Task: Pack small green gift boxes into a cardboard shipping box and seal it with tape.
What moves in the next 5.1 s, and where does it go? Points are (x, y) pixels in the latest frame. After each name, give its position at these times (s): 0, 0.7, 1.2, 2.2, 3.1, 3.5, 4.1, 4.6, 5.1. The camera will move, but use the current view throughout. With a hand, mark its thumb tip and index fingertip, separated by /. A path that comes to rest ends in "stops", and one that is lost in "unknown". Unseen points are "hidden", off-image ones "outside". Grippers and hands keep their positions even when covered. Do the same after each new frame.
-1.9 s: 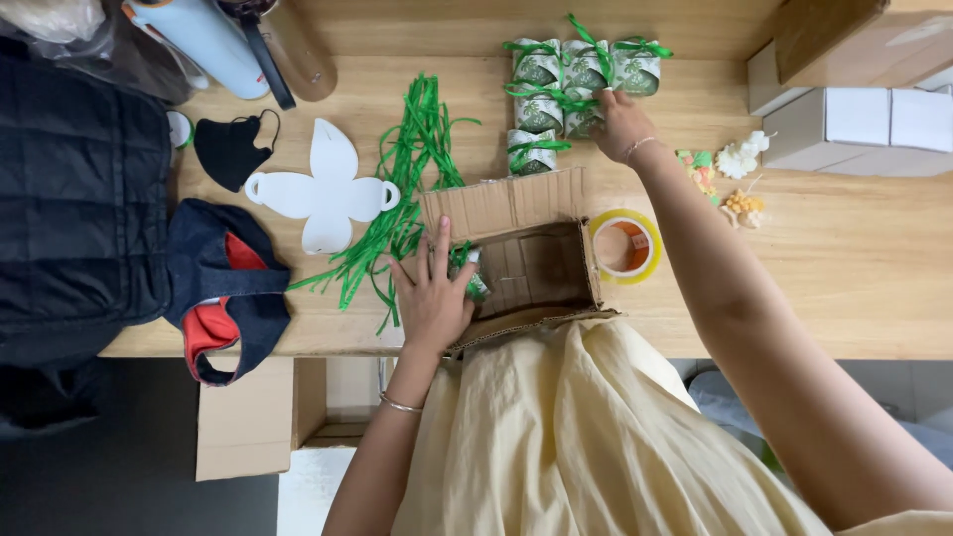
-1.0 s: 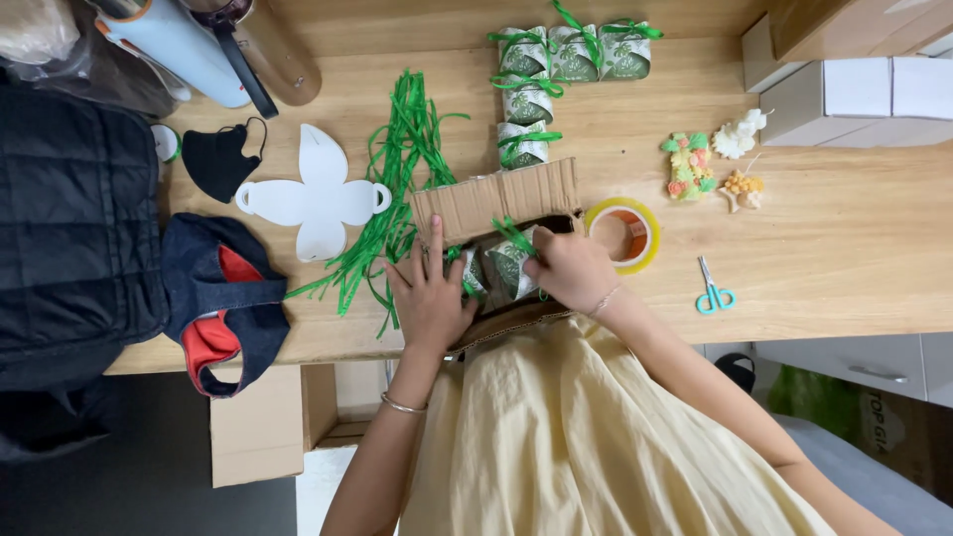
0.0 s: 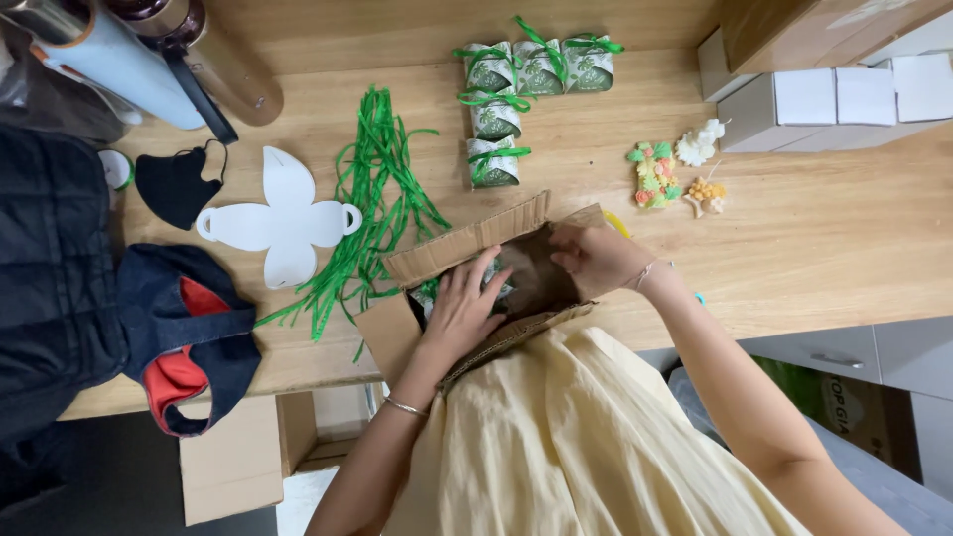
brown cardboard shipping box: (491, 286) (486, 287) (479, 298) (481, 286) (497, 299) (492, 302) (487, 302) (485, 305) (495, 303)
green gift box with ribbon: (494, 283) (493, 274) hidden hidden (486, 304) (486, 304) (486, 304) (486, 304) hidden
green gift box with ribbon: (493, 162) (502, 155) (518, 260) (518, 254) (530, 277) (530, 277) hidden hidden hidden
left hand: (499, 319)/(506, 269) (504, 302)/(497, 285) (498, 305)/(499, 276) (492, 289)/(496, 275) (439, 336)/(407, 302) (468, 360)/(395, 301) (512, 339)/(470, 300) (455, 354)/(404, 300) (480, 366)/(456, 321)
right hand: (555, 256)/(554, 238) (516, 156)/(512, 144) (555, 233)/(554, 231) (514, 272)/(502, 258) (592, 260)/(583, 244) (574, 298)/(575, 288) (552, 354)/(539, 307) (549, 300)/(561, 240) (554, 295)/(568, 251)

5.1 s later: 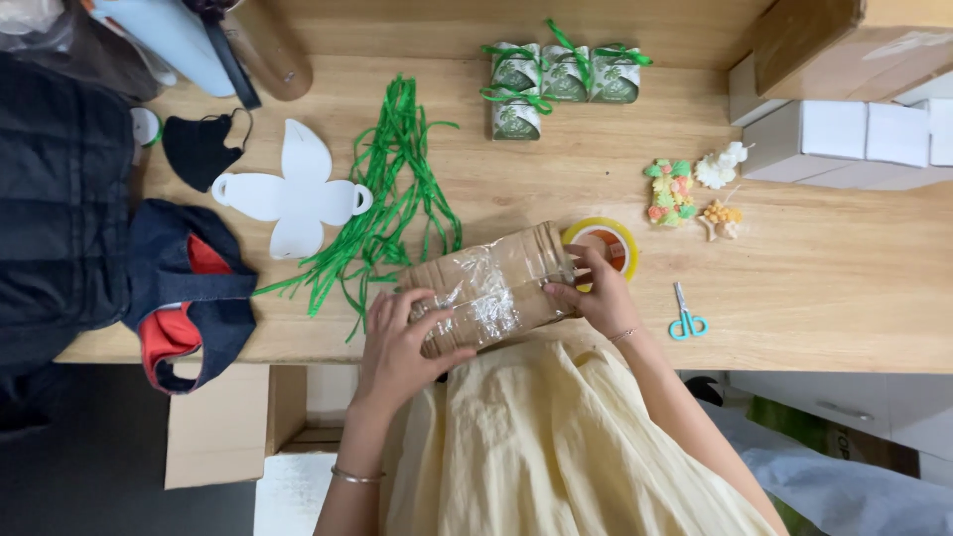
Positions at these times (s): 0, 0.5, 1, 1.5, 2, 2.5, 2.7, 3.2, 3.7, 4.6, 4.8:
brown cardboard shipping box: (488, 290) (495, 282) (561, 262) (574, 229) stops
yellow packing tape roll: (600, 250) (611, 252) (820, 235) (892, 244) outside (871, 262) (820, 270) (779, 275) (761, 262) (781, 260) (777, 254)
left hand: (467, 349)/(448, 302) (458, 345)/(451, 289) (530, 329)/(530, 263) (669, 348)/(635, 175) (643, 357)/(627, 206) (629, 372)/(618, 230) (627, 370)/(618, 233) (617, 363)/(610, 233) (614, 349)/(603, 226) (616, 345)/(601, 227) (628, 337)/(608, 217)
right hand: (549, 290)/(567, 248) (596, 299)/(597, 277) (757, 279)/(745, 260) (669, 337)/(675, 284) (682, 273)/(682, 231) (662, 285)/(667, 257) (655, 295)/(660, 278) (660, 284)/(665, 276) (664, 275)/(688, 255) (657, 271)/(664, 268) (675, 267)/(681, 265)

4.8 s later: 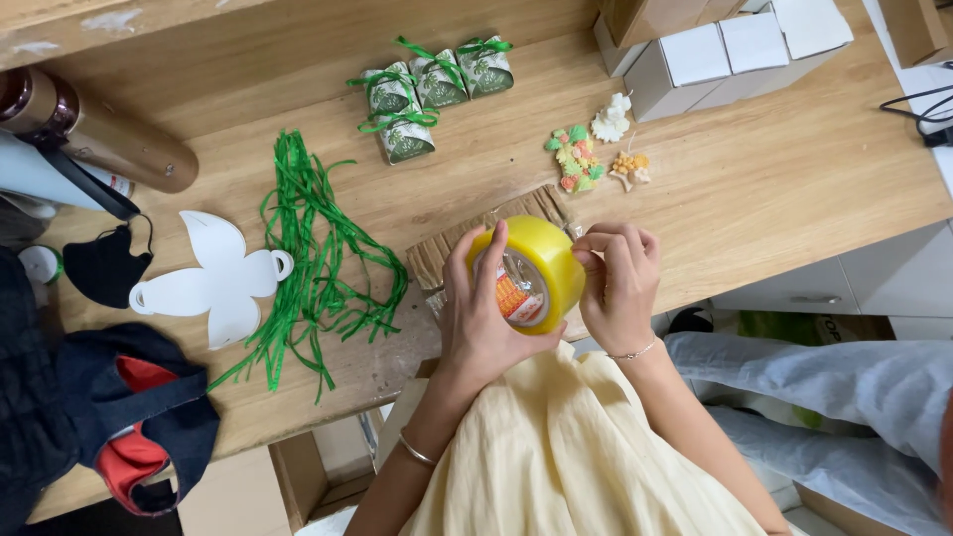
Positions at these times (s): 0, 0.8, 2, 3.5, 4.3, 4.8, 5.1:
brown cardboard shipping box: (465, 241) (465, 241) (465, 241) (465, 241) (465, 241) (511, 288) (510, 278)
yellow packing tape roll: (529, 274) (542, 246) (573, 327) (543, 311) (552, 281) (569, 270) (551, 284)
left hand: (559, 327)/(497, 222) (573, 289)/(486, 200) (630, 355)/(575, 341) (551, 298)/(550, 290) (509, 259)/(532, 253) (529, 344)/(490, 245) (525, 322)/(480, 237)
right hand: (581, 247)/(584, 245) (620, 271)/(614, 280) (566, 237)/(593, 239) (492, 222)/(505, 213) (548, 340)/(551, 283) (575, 289)/(573, 257) (548, 320)/(556, 292)

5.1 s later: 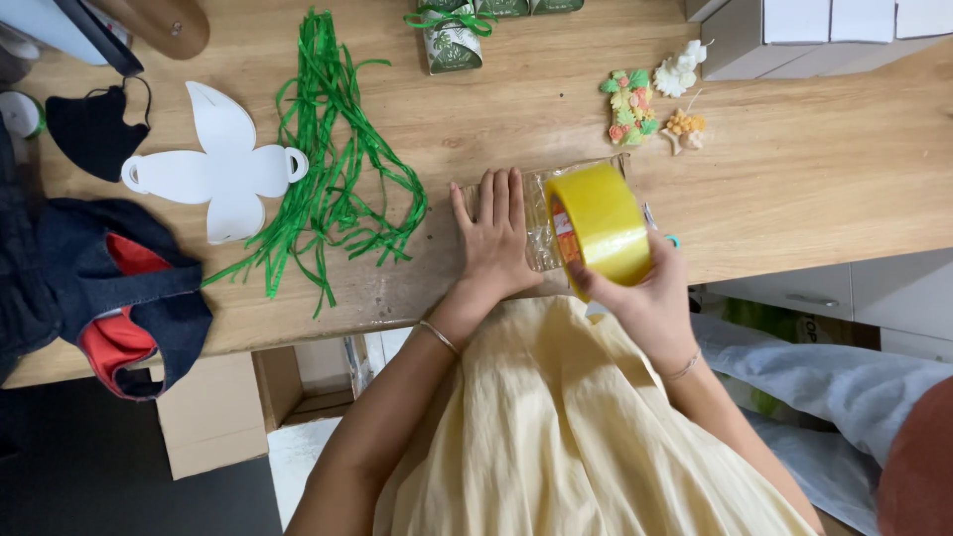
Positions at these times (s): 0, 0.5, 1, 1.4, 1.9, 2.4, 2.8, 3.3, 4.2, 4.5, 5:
brown cardboard shipping box: (536, 220) (565, 203) (561, 201) (550, 186) (543, 172) (546, 168) stops
yellow packing tape roll: (599, 226) (602, 300) (583, 287) (573, 276) (565, 265) (561, 267) (569, 260) (569, 261) (569, 269) stops
small teal-handled scissors: (658, 229) (658, 229) (658, 229) (658, 229) (658, 229) (658, 229) (658, 229) (658, 229) (671, 254) (634, 251) (619, 235)
left hand: (540, 270)/(511, 171) (546, 265)/(510, 157) (540, 264)/(509, 158) (581, 235)/(575, 142) (574, 225)/(576, 115) (564, 229)/(577, 117) (554, 212)/(580, 105) (561, 221)/(583, 137) (583, 272)/(581, 270) stops
right hand: (577, 268)/(589, 240) (579, 344)/(600, 327) (564, 317)/(577, 302) (551, 314)/(561, 297) (556, 271)/(556, 271) (548, 239)/(568, 264) (584, 245)/(590, 245) (665, 262)/(678, 251) (667, 258)/(652, 264) (622, 261)/(636, 257) (613, 255)/(648, 236)

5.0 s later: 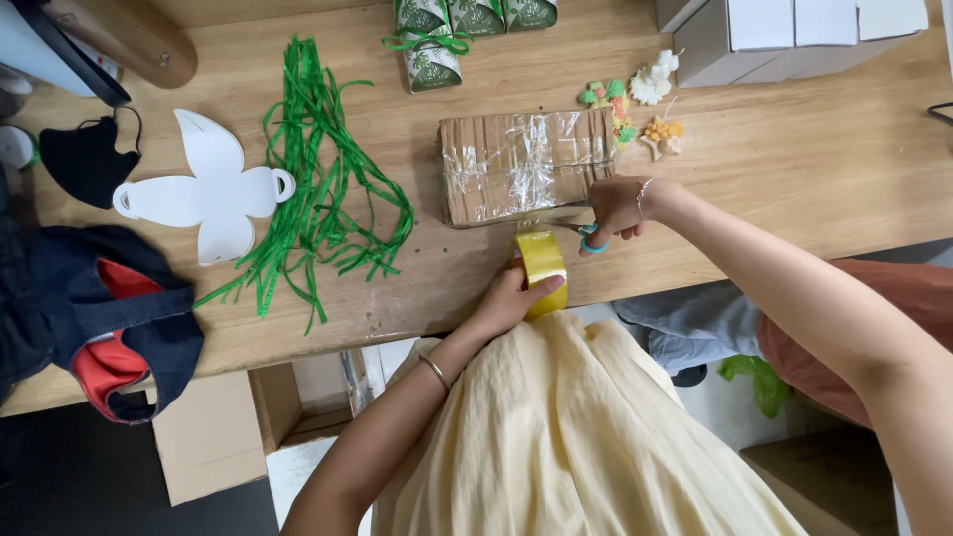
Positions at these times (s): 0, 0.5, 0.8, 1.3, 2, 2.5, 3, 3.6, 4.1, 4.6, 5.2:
brown cardboard shipping box: (526, 167) (526, 167) (526, 167) (526, 167) (526, 167) (497, 175) (485, 173) (465, 177) (730, 8) outside outside
yellow packing tape roll: (542, 271) (537, 270) (536, 270) (536, 275) (492, 277) (412, 271) (407, 276) (411, 278) (415, 275) (424, 270) (442, 248)
small teal-handled scissors: (584, 234) (573, 233) (570, 235) (540, 239) (538, 278) stops
left hand: (558, 279)/(555, 275) (554, 283)/(550, 278) (553, 282)/(549, 276) (554, 286)/(547, 278) (506, 283)/(509, 286) (424, 279)/(429, 274) (419, 288)/(422, 275) (411, 283)/(418, 276) (409, 281)/(414, 272) (418, 271)/(419, 263) (451, 247)/(441, 239)
right hand: (586, 255)/(620, 236) (573, 254)/(592, 229) (572, 255)/(589, 234) (549, 259)/(567, 245) (568, 274)/(576, 266) (485, 224)/(485, 157) (482, 218)/(465, 157) (495, 227)/(448, 129) (779, 66)/outside outside (841, 33)/outside

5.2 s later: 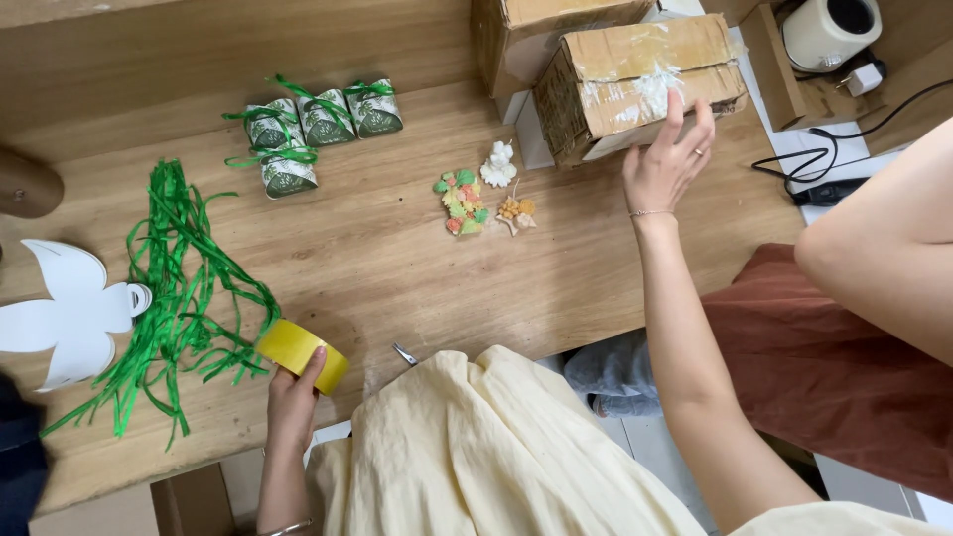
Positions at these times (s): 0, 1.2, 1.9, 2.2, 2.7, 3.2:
yellow packing tape roll: (302, 356) (321, 327) (302, 388) stops
small teal-handled scissors: (405, 354) (401, 388) (460, 314) (429, 353) (343, 461) (343, 461)
left hand: (317, 353)/(314, 342) (358, 344)/(351, 335) (371, 420)/(366, 404) (363, 529)/(357, 522) outside outside
right hand: (640, 147)/(676, 90) (418, 406)/(413, 369) (478, 325)/(470, 293) (436, 303)/(428, 287) (295, 478)/(303, 465) outside

